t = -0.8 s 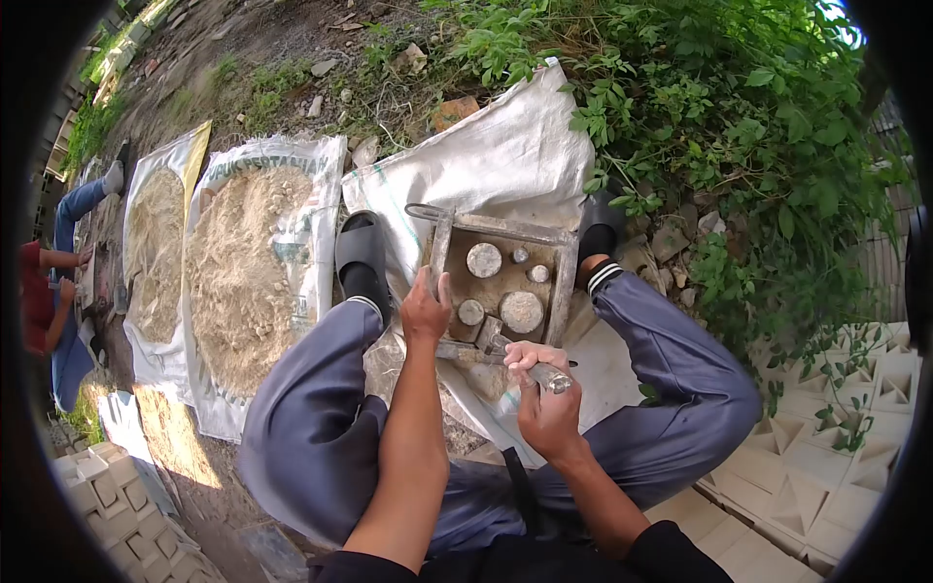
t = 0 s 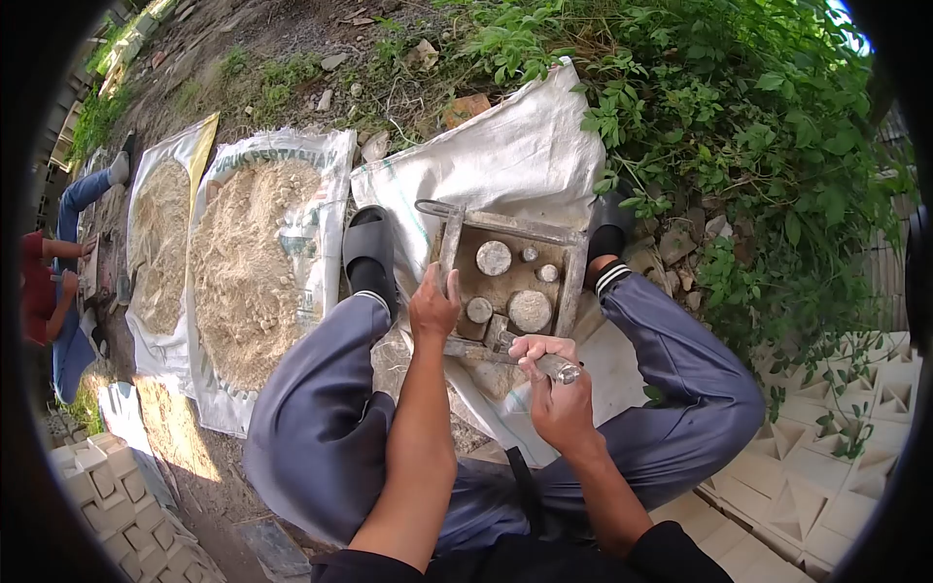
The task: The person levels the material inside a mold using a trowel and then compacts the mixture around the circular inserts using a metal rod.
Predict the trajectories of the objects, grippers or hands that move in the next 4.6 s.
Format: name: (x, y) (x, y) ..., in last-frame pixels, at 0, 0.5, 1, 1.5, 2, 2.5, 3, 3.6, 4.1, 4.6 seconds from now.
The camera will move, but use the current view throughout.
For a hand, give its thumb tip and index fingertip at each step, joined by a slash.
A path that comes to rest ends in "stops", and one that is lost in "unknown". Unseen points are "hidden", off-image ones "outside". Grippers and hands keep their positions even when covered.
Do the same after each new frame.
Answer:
metal tamping rod with a block head: (532, 357) (535, 359) (532, 349) (530, 356) (537, 357) (538, 352) (532, 340) (616, 297) (602, 257) (592, 253)
left hand: (450, 272)/(434, 264) (453, 272)/(436, 263) (453, 273)/(438, 266) (452, 272)/(437, 267) (451, 273)/(433, 265) (452, 271)/(434, 263) (453, 274)/(436, 265) (455, 271)/(436, 266) (525, 353)/(516, 336) (519, 340)/(502, 325)
right hand: (523, 362)/(531, 350) (530, 368)/(536, 356) (524, 354)/(530, 343) (525, 362)/(532, 355) (527, 354)/(536, 349) (528, 352)/(537, 346) (524, 341)/(528, 334) (599, 307)/(604, 297) (595, 275)/(601, 254) (585, 272)/(594, 243)

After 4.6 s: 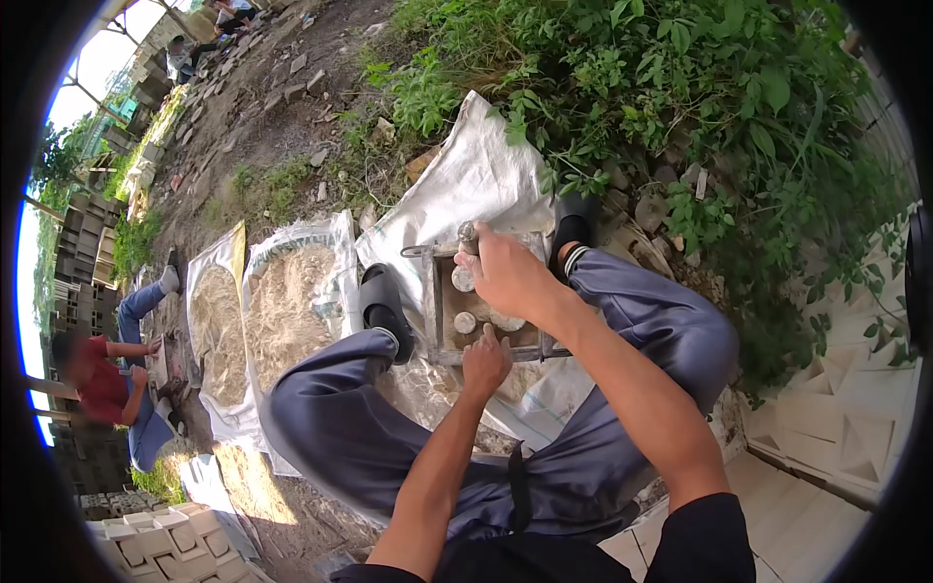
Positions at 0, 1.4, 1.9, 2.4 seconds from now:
left hand: (503, 339)/(486, 330) (454, 311)/(456, 295) (469, 339)/(443, 323) (478, 339)/(449, 329)

